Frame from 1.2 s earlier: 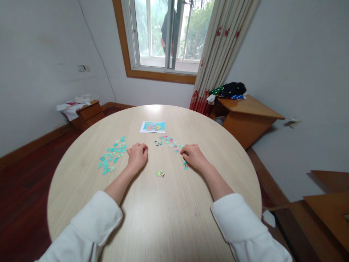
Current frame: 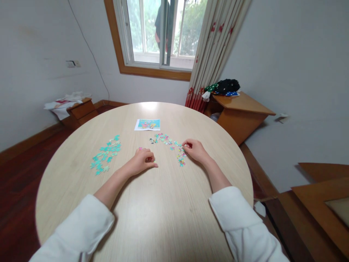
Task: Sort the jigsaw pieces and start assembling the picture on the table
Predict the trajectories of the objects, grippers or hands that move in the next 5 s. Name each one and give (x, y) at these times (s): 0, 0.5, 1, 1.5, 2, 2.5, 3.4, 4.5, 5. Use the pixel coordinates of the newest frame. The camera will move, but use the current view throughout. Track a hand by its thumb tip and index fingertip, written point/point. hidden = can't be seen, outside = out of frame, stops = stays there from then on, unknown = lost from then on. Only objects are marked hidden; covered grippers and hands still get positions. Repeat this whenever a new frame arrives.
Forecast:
yellow, red and dark patterned jigsaw piece: (184, 147) (189, 150) (189, 151) (189, 151) (171, 149) (161, 161) (156, 166) stops
left hand: (158, 166)/(151, 165) (157, 161)/(152, 164) (155, 159)/(153, 163) (155, 161)/(152, 162) (156, 162)/(153, 161) (156, 162)/(157, 162) stops
right hand: (185, 148)/(182, 148) (191, 146)/(190, 146) (188, 154)/(188, 152) (188, 154)/(188, 151) (172, 149)/(170, 149) (162, 161)/(160, 162) (155, 165)/(156, 158) (156, 166)/(156, 165) (157, 166)/(155, 164)

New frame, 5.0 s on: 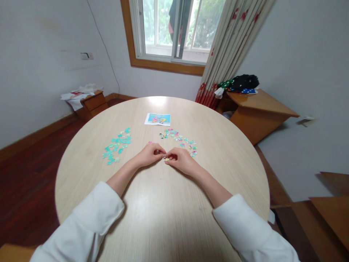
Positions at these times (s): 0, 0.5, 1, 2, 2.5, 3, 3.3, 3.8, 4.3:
left hand: (165, 155)/(166, 157) (166, 157)/(166, 157) (165, 157)/(167, 157) (159, 152)/(163, 155) (158, 154)/(165, 161) (155, 151)/(162, 156) stops
right hand: (166, 162)/(164, 160) (167, 160)/(167, 163) (171, 154)/(169, 157) (180, 148)/(179, 151) stops

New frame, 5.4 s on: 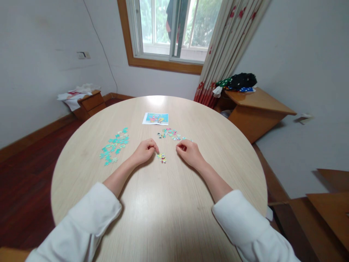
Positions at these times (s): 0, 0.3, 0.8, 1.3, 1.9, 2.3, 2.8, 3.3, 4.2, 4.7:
yellow-green jigsaw piece: (159, 156) (159, 156) (159, 156) (160, 155) (160, 154) (161, 154) (159, 145) (160, 145) (167, 157) (166, 155)
left hand: (151, 150)/(158, 154) (151, 150)/(158, 154) (151, 150)/(157, 154) (160, 157)/(160, 154) (160, 155)/(159, 155) (161, 155)/(159, 155) (159, 146)/(158, 145) (160, 146)/(159, 144) (164, 156)/(161, 157) (163, 156)/(160, 158)
right hand: (179, 148)/(177, 150) (179, 148)/(177, 151) (179, 148)/(177, 150) (164, 158)/(163, 157) (162, 160)/(161, 157) (162, 160)/(161, 157) (163, 160)/(161, 157) (165, 155)/(163, 154) (168, 153)/(170, 158) (168, 153)/(170, 157)

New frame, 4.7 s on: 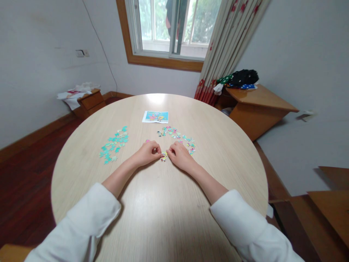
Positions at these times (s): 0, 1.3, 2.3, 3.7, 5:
left hand: (163, 155)/(160, 157) (165, 156)/(160, 156) (138, 132)/(129, 139) stops
right hand: (168, 151)/(170, 155) (167, 151)/(169, 156) (189, 136)/(192, 144) (187, 142)/(183, 143) (197, 138)/(192, 138)

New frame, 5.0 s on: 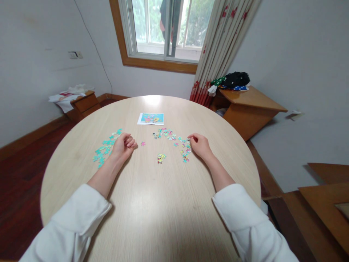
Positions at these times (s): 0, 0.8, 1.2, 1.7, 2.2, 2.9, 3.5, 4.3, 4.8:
left hand: (132, 135)/(122, 142) (135, 136)/(126, 141) (156, 151)/(154, 151) (163, 163)/(161, 154) (162, 156)/(160, 151) (141, 142)/(141, 141) (143, 143)/(142, 144) (139, 145)/(142, 144) (142, 143)/(142, 144)

